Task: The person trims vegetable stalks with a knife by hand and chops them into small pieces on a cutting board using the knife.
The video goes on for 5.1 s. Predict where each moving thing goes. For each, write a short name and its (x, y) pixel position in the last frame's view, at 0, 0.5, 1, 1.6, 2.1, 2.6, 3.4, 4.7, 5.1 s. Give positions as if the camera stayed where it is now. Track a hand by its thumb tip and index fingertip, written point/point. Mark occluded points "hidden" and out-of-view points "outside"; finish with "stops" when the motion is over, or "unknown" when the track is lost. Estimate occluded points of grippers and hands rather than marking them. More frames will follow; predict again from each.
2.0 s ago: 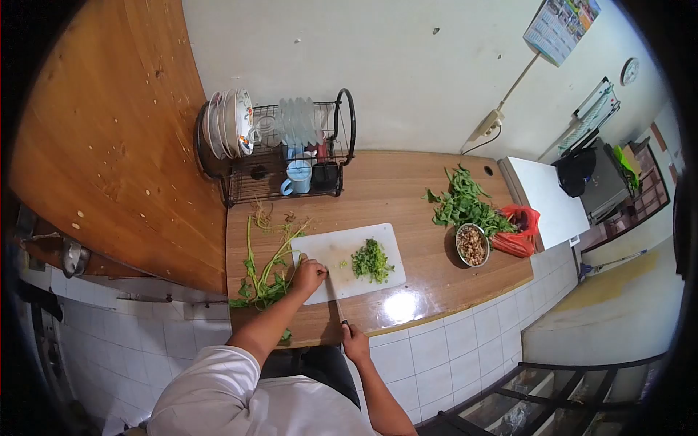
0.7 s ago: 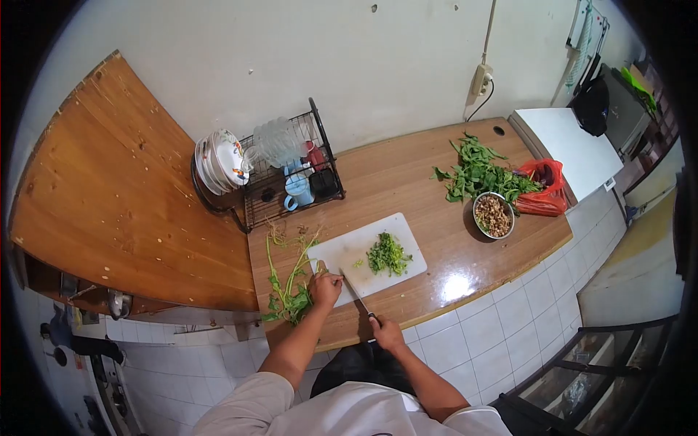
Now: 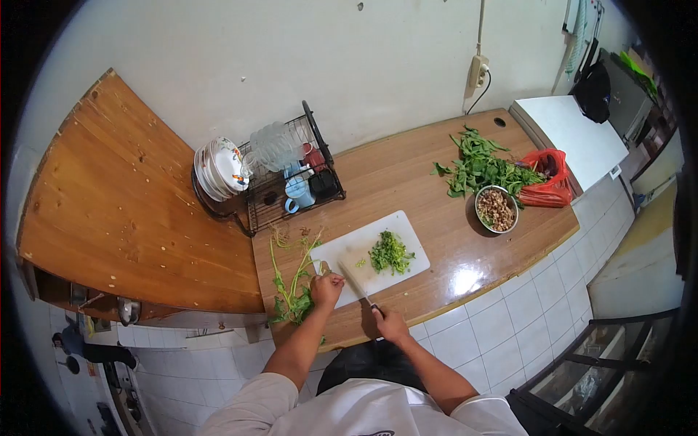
kitchen knife with black handle: (361, 291) (359, 291) (357, 291) (349, 311) (347, 305) (355, 309) (354, 302) stops
right hand: (375, 309)/(379, 313) (372, 311)/(376, 313) (366, 313)/(372, 318) (356, 333)/(363, 338) (355, 327)/(363, 332) (363, 331)/(369, 335) (361, 323)/(368, 327) stops

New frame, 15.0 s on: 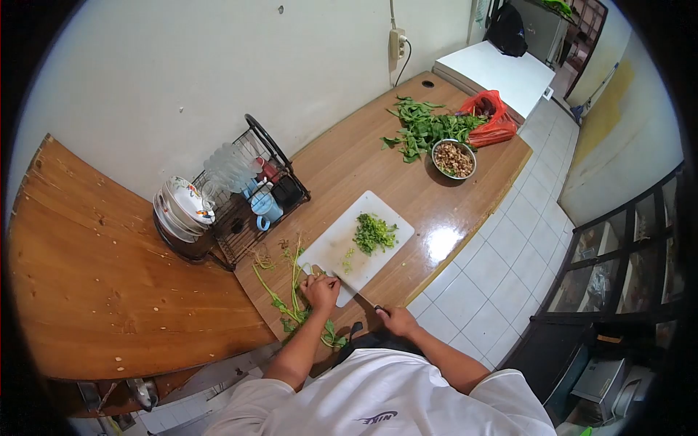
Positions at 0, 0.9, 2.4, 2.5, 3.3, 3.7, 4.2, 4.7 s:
kitchen knife with black handle: (360, 294) (356, 291) (381, 289) (383, 290) (373, 264) (379, 274) (389, 281) (376, 284)
short green vegetable stalk: hidden hidden hidden hidden (325, 303) (321, 287) (324, 277) (335, 262)
left hand: (337, 281)/(334, 280) (338, 287)/(337, 285) (354, 279)/(353, 267) (354, 274)/(354, 264) (335, 304)/(334, 301) (328, 286)/(322, 282) (330, 279)/(326, 278) (338, 272)/(330, 260)
right hand: (377, 310)/(382, 311) (375, 307)/(381, 308) (391, 307)/(398, 301) (394, 307)/(401, 301) (385, 280)/(387, 285) (393, 290)/(394, 301) (406, 300)/(406, 308) (394, 301)/(396, 305)

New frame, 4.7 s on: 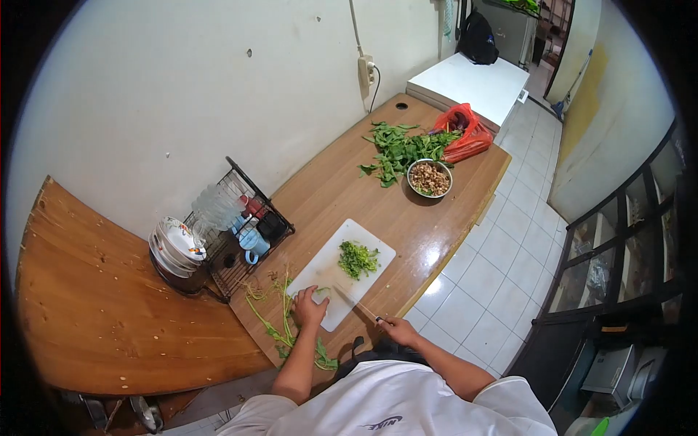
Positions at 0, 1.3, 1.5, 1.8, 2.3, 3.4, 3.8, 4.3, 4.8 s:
kitchen knife with black handle: (361, 307) (353, 304) (350, 310) (345, 303) (347, 308) (349, 312) (347, 313) (344, 312) (348, 305)
short green vegetable stalk: (321, 289) (322, 299) stops
left hand: (324, 298)/(316, 288) (328, 298)/(325, 297) (327, 299)/(324, 298) (327, 299)/(325, 299) (326, 300)/(324, 299) stops
right hand: (379, 322)/(383, 326) (372, 318)/(379, 322) (369, 324)/(376, 328) (361, 317)/(369, 319) (365, 322)/(372, 324) (365, 325)/(372, 328) (363, 324)/(370, 330) (361, 323)/(369, 326) (363, 318)/(370, 323)

